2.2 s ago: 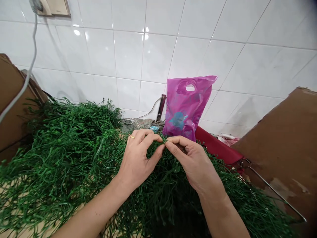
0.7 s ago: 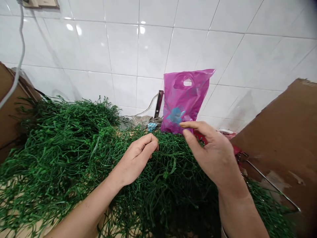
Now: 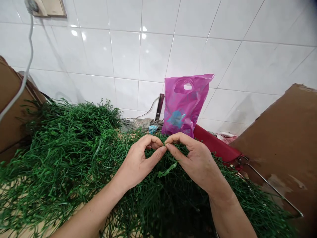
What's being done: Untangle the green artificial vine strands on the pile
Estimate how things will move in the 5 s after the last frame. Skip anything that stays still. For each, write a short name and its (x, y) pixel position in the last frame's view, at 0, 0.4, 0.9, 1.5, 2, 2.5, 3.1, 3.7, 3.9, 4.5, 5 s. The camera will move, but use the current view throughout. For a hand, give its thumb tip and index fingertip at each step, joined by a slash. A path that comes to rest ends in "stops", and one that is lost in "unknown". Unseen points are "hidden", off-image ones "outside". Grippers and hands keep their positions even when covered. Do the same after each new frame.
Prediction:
green artificial vine strand: (164, 151) (161, 153) (161, 153) (158, 161) (160, 147) (164, 150) (161, 146) (164, 147) (164, 147) (162, 148) (157, 145)
left hand: (165, 148)/(163, 149) (159, 150)/(159, 151) (157, 151)/(157, 153) (159, 154)/(158, 158) (157, 145)/(160, 139) (159, 146)/(152, 138) (160, 143)/(159, 141) (162, 147)/(161, 141) (163, 148)/(161, 143) (159, 144)/(162, 142) (157, 143)/(158, 141)
right hand: (167, 144)/(165, 147) (168, 145)/(159, 144) (165, 148)/(163, 150) (179, 138)/(178, 142) (176, 140)/(170, 139) (165, 146)/(157, 144) (167, 143)/(164, 140) (170, 145)/(170, 142) (167, 145)/(167, 145) (178, 139)/(166, 130) (168, 144)/(163, 142)

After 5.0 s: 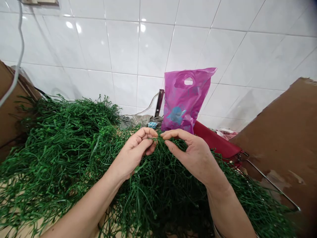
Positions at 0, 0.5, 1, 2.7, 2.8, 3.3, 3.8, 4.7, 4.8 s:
green artificial vine strand: (157, 142) (156, 147) (154, 159) (166, 158) (159, 152) (163, 142) (163, 142) (163, 146) (163, 151)
left hand: (156, 139)/(157, 138) (162, 142)/(160, 145) (161, 141)/(159, 155) (165, 141)/(171, 156) (155, 138)/(169, 144) (166, 144)/(163, 142) (162, 144)/(158, 153) (166, 146)/(164, 155) (165, 144)/(162, 154)
right hand: (167, 141)/(162, 139) (168, 144)/(162, 144) (206, 130)/(205, 130) (216, 129)/(215, 127) (203, 134)/(201, 129) (167, 142)/(162, 140) (167, 141)/(164, 144) (166, 140)/(162, 133) (176, 135)/(171, 127)

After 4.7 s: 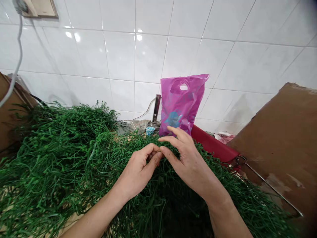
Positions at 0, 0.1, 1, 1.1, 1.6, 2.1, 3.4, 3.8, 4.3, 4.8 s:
green artificial vine strand: (160, 152) (160, 157) (157, 155) (157, 162) (138, 165) (138, 161) (157, 140) (157, 141) (162, 143) (157, 143)
left hand: (163, 152)/(161, 162) (162, 151)/(159, 161) (157, 147)/(154, 161) (157, 147)/(148, 161) (136, 131)/(135, 140) (127, 128)/(130, 133) (155, 144)/(153, 150) (156, 147)/(153, 154) (160, 150)/(157, 158) (158, 145)/(156, 154)
right hand: (163, 146)/(159, 139) (173, 141)/(167, 133) (155, 148)/(165, 164) (157, 151)/(166, 169) (184, 141)/(182, 152) (136, 191)/(138, 191) (167, 141)/(164, 141) (166, 145)/(163, 148) (171, 145)/(170, 153) (184, 140)/(179, 140)

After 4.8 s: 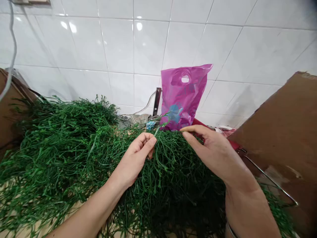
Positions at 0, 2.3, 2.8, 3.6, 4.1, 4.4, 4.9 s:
left hand: (157, 137)/(155, 146) (153, 133)/(151, 142) (154, 135)/(149, 135) (158, 139)/(156, 139) (155, 137)/(156, 146) (158, 136)/(157, 146) (155, 133)/(158, 144)
right hand: (183, 133)/(179, 133) (208, 125)/(204, 124) unknown

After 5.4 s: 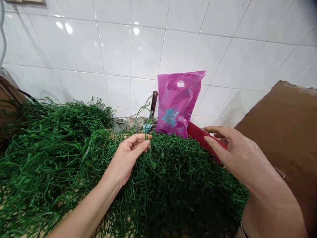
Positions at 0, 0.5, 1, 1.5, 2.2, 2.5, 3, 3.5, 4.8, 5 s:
green artificial vine strand: (147, 137) (150, 135) (151, 137) (147, 136) (151, 148) (148, 146) (145, 133) (146, 136) stops
left hand: (153, 140)/(152, 138) (153, 141)/(149, 139) (155, 142)/(151, 142) (153, 138)/(149, 143) (159, 146)/(155, 147) (153, 140)/(150, 142) (149, 137)/(146, 139) (152, 136)/(147, 141) (151, 136)/(147, 144) (151, 136)/(148, 145)
right hand: (205, 137)/(201, 132) (158, 145)/(157, 156) (155, 144)/(154, 140) (155, 145)/(154, 150) (161, 151)/(163, 155) (161, 149)/(157, 153) (165, 159)/(151, 146) (151, 147)/(147, 154) (147, 152)/(144, 158) (147, 153)/(145, 158)

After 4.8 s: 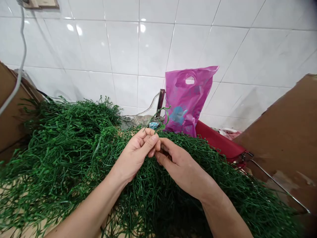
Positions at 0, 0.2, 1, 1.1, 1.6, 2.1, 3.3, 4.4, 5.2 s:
green artificial vine strand: (156, 134) (156, 134) (153, 139) (152, 139) (149, 149) (167, 170) (160, 138) stops
left hand: (160, 134)/(156, 141) (160, 134)/(157, 142) (154, 130)/(157, 141) (152, 128)/(157, 139) (156, 134)/(162, 137) (168, 162)/(175, 170) (159, 139)/(161, 134) (159, 138)/(157, 140) (159, 137)/(157, 144)
right hand: (155, 149)/(153, 155) (156, 151)/(154, 155) (148, 149)/(147, 159) (149, 146)/(151, 159) (147, 158)/(159, 176) (161, 227)/(178, 219) (157, 145)/(153, 148) (166, 136)/(161, 139) (194, 132)/(190, 130)

